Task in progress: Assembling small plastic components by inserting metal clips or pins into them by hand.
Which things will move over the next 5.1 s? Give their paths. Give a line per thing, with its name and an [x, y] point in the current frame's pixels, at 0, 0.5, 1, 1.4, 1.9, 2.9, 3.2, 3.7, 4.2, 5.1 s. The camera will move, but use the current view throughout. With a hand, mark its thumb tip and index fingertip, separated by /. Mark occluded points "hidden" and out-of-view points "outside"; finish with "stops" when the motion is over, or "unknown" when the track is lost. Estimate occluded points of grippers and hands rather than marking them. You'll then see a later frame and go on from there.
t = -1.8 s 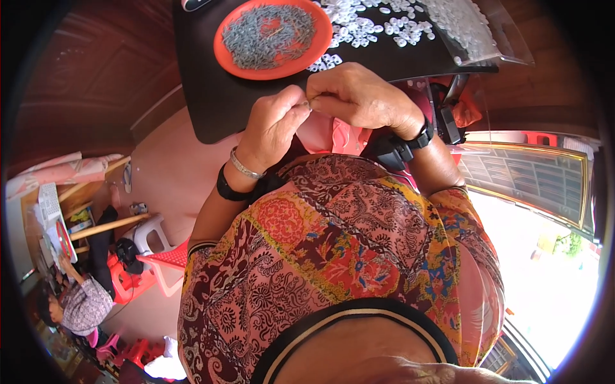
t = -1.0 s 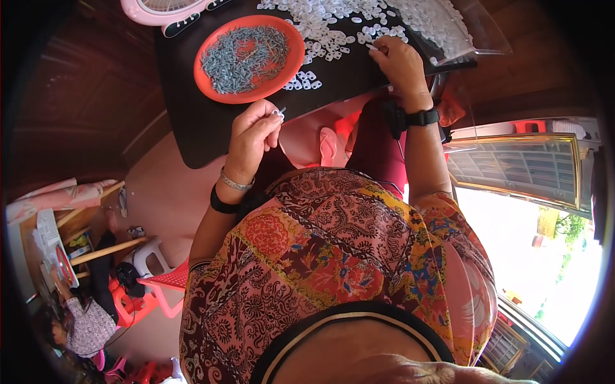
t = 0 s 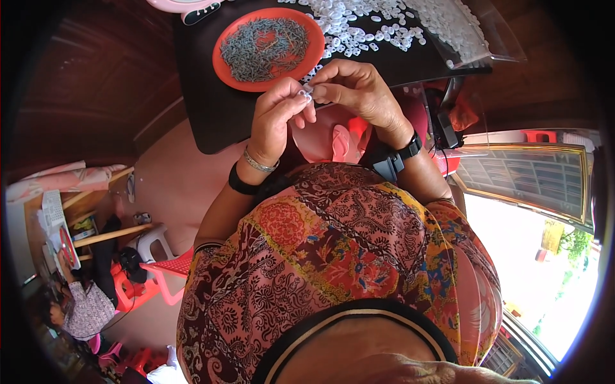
white oval plastic cap: [308, 88] [310, 82] [310, 101] [318, 86] [313, 89] [311, 91] [314, 88] [312, 90] [314, 91] [307, 97]
right hand: [320, 93]/[312, 83] [319, 89]/[314, 74] [317, 109]/[306, 96] [322, 86]/[316, 82] [321, 89]/[314, 82] [318, 93]/[312, 86] [321, 90]/[315, 83] [320, 91]/[314, 84] [322, 93]/[315, 85] [315, 100]/[309, 94]

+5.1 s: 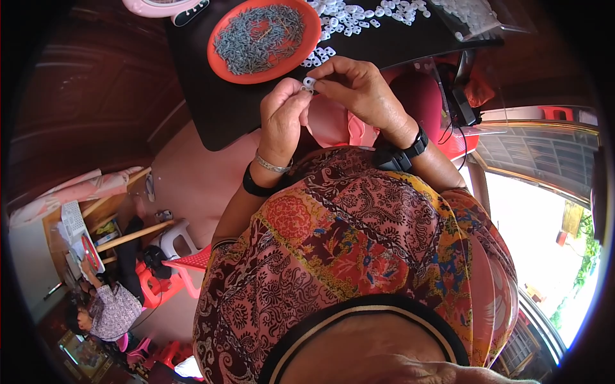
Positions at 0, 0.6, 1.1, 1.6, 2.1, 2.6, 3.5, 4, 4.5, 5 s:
small white plastic base piece: [307, 89] [310, 88] [308, 90] [310, 92] [311, 87] [310, 90] [313, 96] [309, 94] [306, 103] [301, 100]
white oval plastic cap: [309, 83] [311, 81] [312, 80] [311, 85] [315, 79] [314, 83] [314, 90] [310, 91] [308, 98] [301, 97]
left hand: [307, 91]/[308, 100] [308, 90]/[309, 100] [306, 91]/[306, 101] [307, 93]/[306, 104] [306, 90]/[314, 97] [309, 94]/[317, 103] [302, 84]/[316, 101] [296, 86]/[309, 102] [292, 95]/[295, 118] [288, 95]/[293, 117]
right hand: [318, 86]/[311, 80] [323, 86]/[314, 77] [323, 83]/[314, 74] [322, 89]/[313, 80] [322, 86]/[316, 74] [322, 90]/[315, 79] [319, 101]/[312, 82] [310, 104]/[305, 81] [305, 118]/[302, 90] [300, 112]/[298, 92]

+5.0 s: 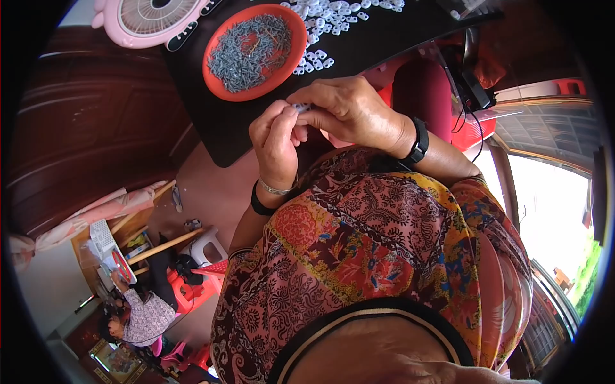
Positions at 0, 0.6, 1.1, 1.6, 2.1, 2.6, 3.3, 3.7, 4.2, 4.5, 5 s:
small white plastic base piece: hidden hidden hidden hidden hidden [341, 30] [316, 93] [319, 57] [246, 26] [258, 8] outside
left hand: [288, 106]/[297, 127] [289, 107]/[309, 115] [298, 106]/[314, 114] [300, 108]/[315, 116] [302, 109]/[317, 117] [302, 109]/[316, 117] [317, 97]/[323, 109] [311, 59]/[322, 74] [234, 28]/[250, 35] [233, 21]/[243, 26] outside/[287, 1]
right hand: [301, 122]/[296, 103] [335, 71]/[334, 54] outside [360, 33]/[357, 27] [369, 11]/[367, 4] [346, 31]/[347, 25] [329, 96]/[322, 90] [343, 53]/[337, 44] [308, 40]/[304, 31] [278, 58]/[273, 51] [303, 9]/[306, 5]

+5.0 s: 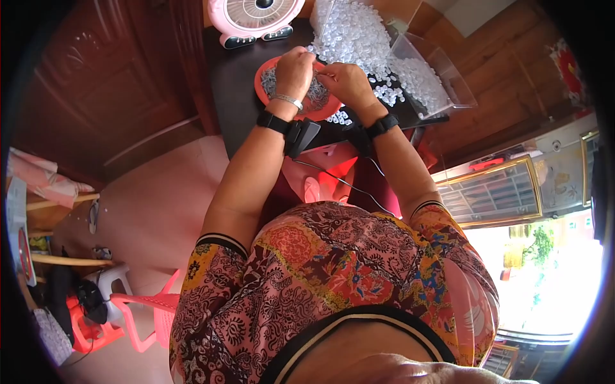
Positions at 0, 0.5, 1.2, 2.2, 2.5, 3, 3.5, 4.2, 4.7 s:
small white plastic base piece: [310, 49] [314, 60] [319, 78] [317, 78] [319, 80] [318, 81] [317, 84] [305, 72] [305, 76]
thin metal pin: hidden hidden hidden [322, 79] [322, 79] [322, 80] [321, 83] [309, 71] [308, 74]
left hand: [310, 57]/[312, 65] [338, 69]/[341, 77] [316, 75]/[319, 87] [314, 79]/[318, 89] [317, 81]/[314, 92] [316, 83]/[316, 93] [318, 85]/[316, 97] [302, 74]/[304, 84] [301, 76]/[304, 86]
right hand: [321, 77]/[322, 75] [344, 81]/[342, 79] [323, 90]/[321, 93] [329, 80]/[327, 81] [330, 81]/[328, 81] [330, 82]/[328, 83] [328, 83]/[329, 84] [362, 81]/[362, 79] [348, 89]/[348, 85]

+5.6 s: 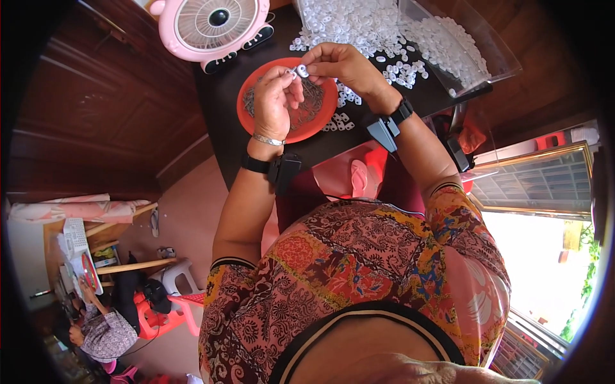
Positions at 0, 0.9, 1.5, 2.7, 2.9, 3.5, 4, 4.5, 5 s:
small white plastic base piece: [291, 74] [265, 81] [269, 80] [277, 86] [277, 86] [280, 88] [277, 85] [277, 88] [282, 87]
thin metal pin: [293, 69] [267, 75] [272, 74] hidden hidden hidden hidden hidden hidden
white oval plastic cap: [303, 70] [289, 75] [279, 80] [282, 74] [282, 74] [278, 82] [276, 79] [276, 82] [282, 84]
white two-hole plastic piece: [304, 73] [280, 76] [288, 94] stops
left hand: [288, 74]/[297, 82] [259, 80]/[267, 89] [263, 82]/[274, 86] [276, 87]/[281, 94] [276, 88]/[280, 94] [277, 88]/[283, 95] [271, 85]/[281, 90] stops
right hand: [310, 70]/[303, 65] [290, 78]/[283, 76] [284, 75]/[282, 78] [289, 71]/[283, 70] [289, 71]/[283, 70] [288, 81]/[280, 78] [282, 92]/[278, 80] stops

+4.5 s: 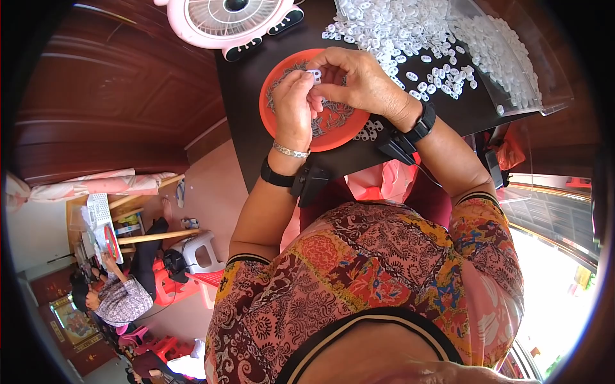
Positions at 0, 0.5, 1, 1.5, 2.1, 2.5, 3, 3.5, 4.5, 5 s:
white two-hole plastic piece: [329, 98] [329, 98] [329, 98] [329, 98] [329, 98] [329, 98] [329, 98] [324, 93] [314, 82] [309, 79]
left hand: [308, 74]/[319, 81] [307, 74]/[318, 85] [308, 69]/[321, 79] [316, 62]/[326, 72] [314, 61]/[326, 71] [326, 66]/[334, 75] [311, 63]/[317, 70] [304, 60]/[315, 66] [313, 76]/[321, 83] [316, 78]/[318, 85]
right hand: [318, 89]/[312, 70] [317, 87]/[314, 73] [320, 80]/[317, 69] [499, 16]/[509, 4] [407, 69]/[407, 63] [378, 68]/[372, 63] [400, 46]/[399, 41] [333, 94]/[327, 86] [321, 73]/[322, 72] [322, 72]/[317, 71]

